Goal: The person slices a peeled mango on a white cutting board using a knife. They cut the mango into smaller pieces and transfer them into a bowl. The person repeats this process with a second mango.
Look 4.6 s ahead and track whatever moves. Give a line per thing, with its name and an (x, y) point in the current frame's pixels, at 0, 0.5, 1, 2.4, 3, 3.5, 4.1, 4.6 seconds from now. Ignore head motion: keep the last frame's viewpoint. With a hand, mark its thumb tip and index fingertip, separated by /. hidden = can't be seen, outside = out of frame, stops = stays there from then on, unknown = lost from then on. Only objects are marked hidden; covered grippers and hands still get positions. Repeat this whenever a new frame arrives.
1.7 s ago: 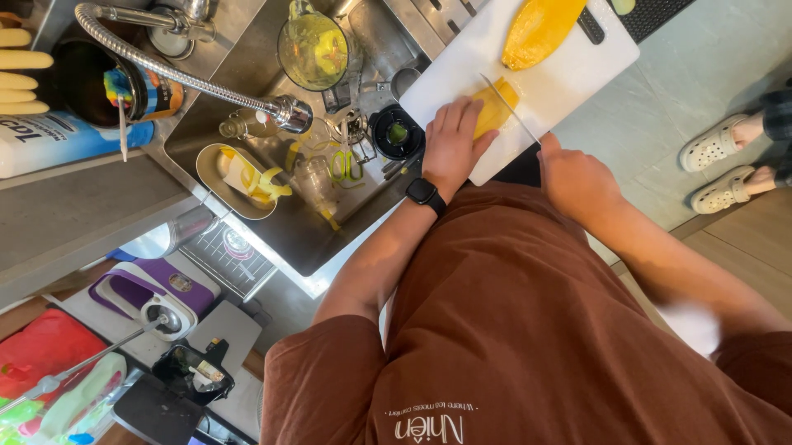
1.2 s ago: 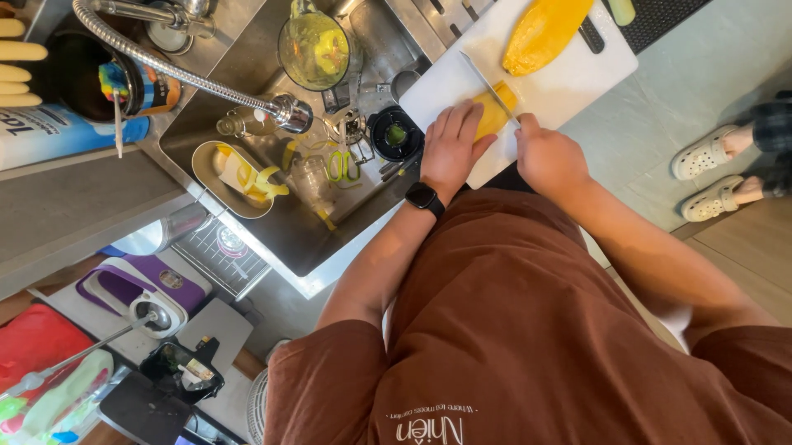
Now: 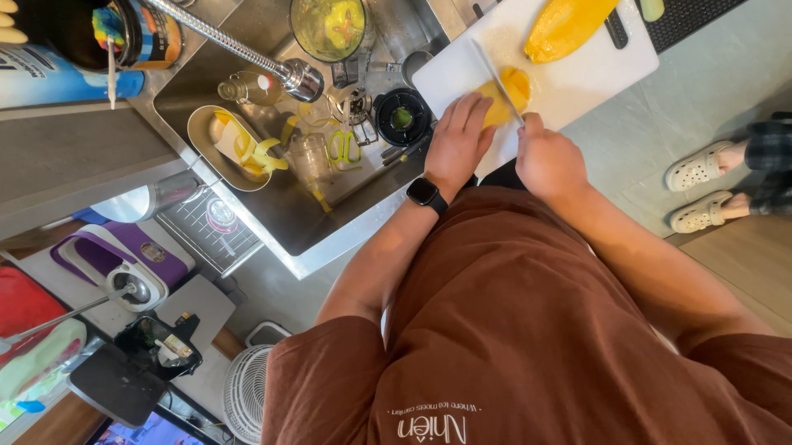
peeled mango slab: (502, 98) (490, 104) (487, 106) (499, 94) (498, 96) (496, 95) (488, 103) (488, 104)
left hand: (492, 124)/(488, 97) (486, 129)/(475, 96) (478, 136)/(465, 104) (488, 128)/(473, 89) (490, 125)/(477, 87) (488, 125)/(474, 91) (483, 123)/(472, 96) (480, 124)/(475, 94)
right hand: (523, 133)/(531, 127) (534, 130)/(540, 119) (529, 135)/(537, 123) (537, 136)/(544, 123) (532, 143)/(539, 142) (524, 129)/(533, 130) (520, 146)/(525, 149) (520, 148)/(531, 149)

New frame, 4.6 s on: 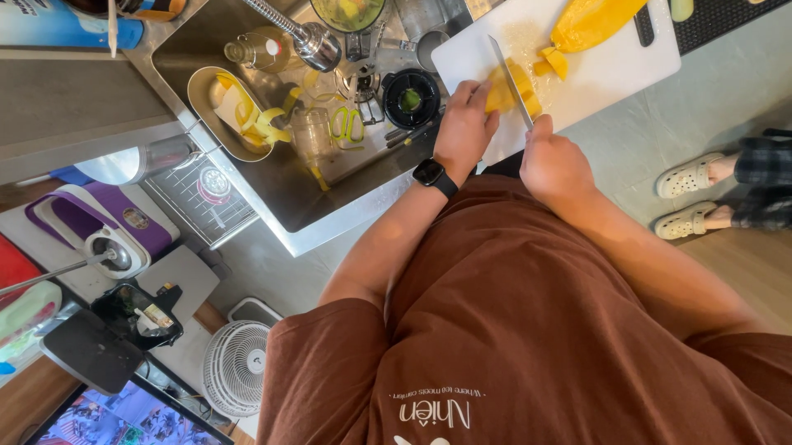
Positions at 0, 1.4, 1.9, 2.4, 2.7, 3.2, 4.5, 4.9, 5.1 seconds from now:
cleaver knife with wooden handle: (512, 83) (506, 86) (514, 79) (624, 25) outside outside outside outside outside
peeled mango slab: (500, 91) (499, 94) (499, 89) (525, 92) (519, 74) stops
bunch of mango cubes: (527, 91) (527, 91) (534, 89) (620, 17) outside outside outside stops
left hand: (491, 112)/(490, 80) (490, 109)/(493, 81) (492, 113)/(494, 98) (548, 84)/(552, 61) outside outside outside outside (629, 27)/outside
right hand: (530, 139)/(541, 141) (527, 140)/(542, 136) (533, 134)/(545, 134) (654, 74)/(671, 74) (783, 13)/outside outside outside outside outside

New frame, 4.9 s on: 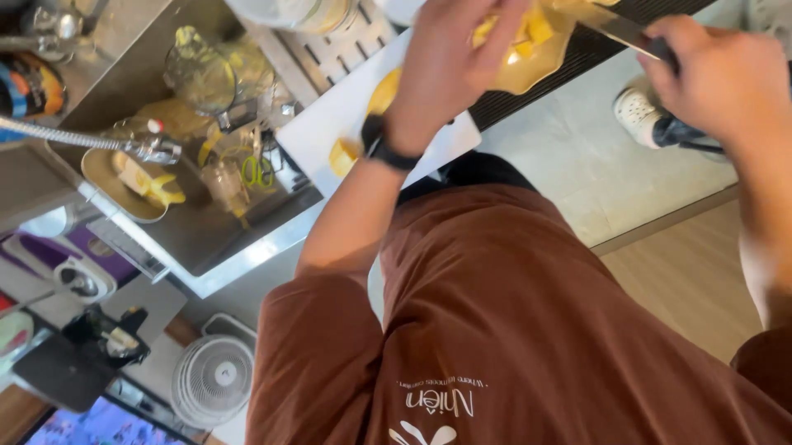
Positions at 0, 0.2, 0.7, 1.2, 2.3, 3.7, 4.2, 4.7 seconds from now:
cleaver knife with wooden handle: (606, 23) (553, 102) (430, 201) (390, 198) (678, 66) (506, 133) (364, 157) (361, 158)
peeled mango slab: (344, 157) (344, 157) (363, 173) hidden hidden hidden (344, 158) (349, 161)
left hand: (518, 2)/(504, 24) (373, 144)/(355, 113) (369, 191)/(358, 153) (367, 183)/(359, 164) (371, 155)/(386, 143) (346, 134)/(356, 105) (338, 178)/(329, 149) (342, 177)/(335, 149)
right hand: (648, 57)/(660, 31) (593, 142)/(599, 153) (454, 224)/(462, 243) (401, 221)/(406, 242) (682, 83)/(670, 102) (530, 175)/(533, 176) (390, 198)/(400, 202) (382, 202)/(388, 187)

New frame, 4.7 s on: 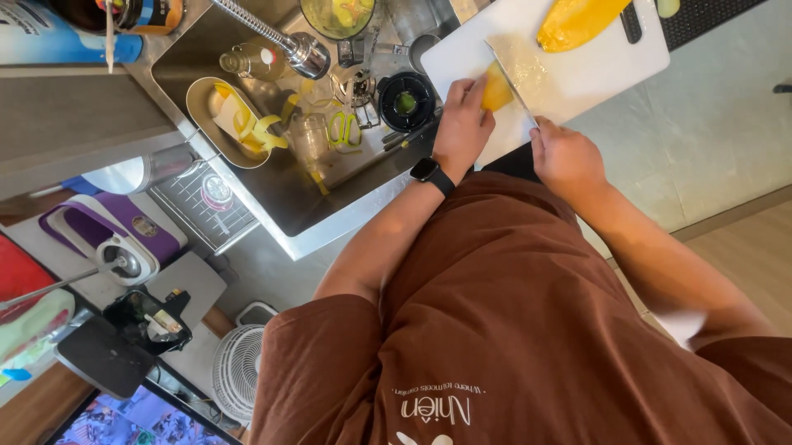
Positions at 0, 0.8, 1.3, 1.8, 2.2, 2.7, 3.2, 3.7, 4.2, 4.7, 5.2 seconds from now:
cleaver knife with wooden handle: (514, 85) (497, 93) (486, 74) (519, 57) outside outside outside outside outside (736, 70) (732, 110)
left hand: (482, 111)/(485, 74) (488, 110)/(482, 88) (487, 110)/(481, 88) (504, 107)/(488, 60) (506, 76)/(509, 66) (672, 5)/outside outside outside (514, 102)/(529, 54) (498, 102)/(494, 97) (483, 84)/(481, 68)
right hand: (536, 135)/(539, 121) (524, 147)/(531, 136) (515, 137)/(519, 126) (544, 115)/(554, 102) (650, 67)/(661, 46) outside outside outside outside (715, 131)/(718, 127) (717, 158)/(720, 152)

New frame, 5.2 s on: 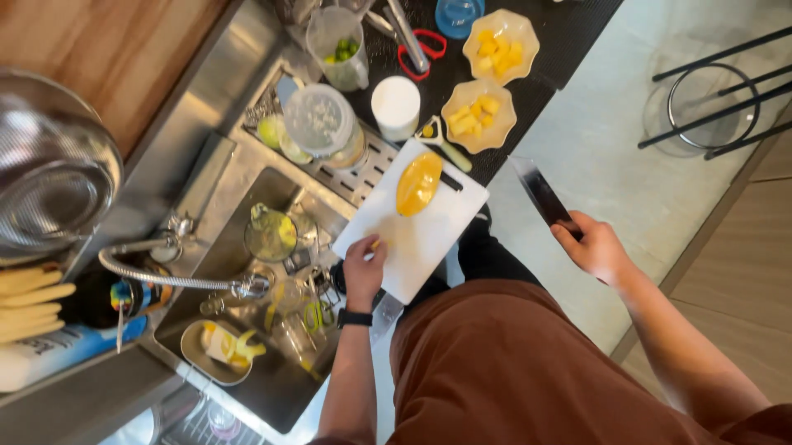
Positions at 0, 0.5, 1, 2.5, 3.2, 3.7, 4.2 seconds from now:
cleaver knife with wooden handle: (542, 198) (602, 157) (669, 131) (557, 174) (576, 171) (555, 180) (451, 242)
left hand: (381, 247)/(376, 238) (521, 40)/(522, 33) outside (404, 213)/(403, 207) (485, 121)/(485, 114) (493, 140)/(487, 117) (404, 201)/(396, 189)
right hand: (556, 229)/(558, 223) (615, 193)/(616, 192) (681, 164)/(689, 176) (572, 209)/(576, 211) (594, 206)/(593, 199) (580, 218)/(578, 212) (492, 262)/(492, 242)

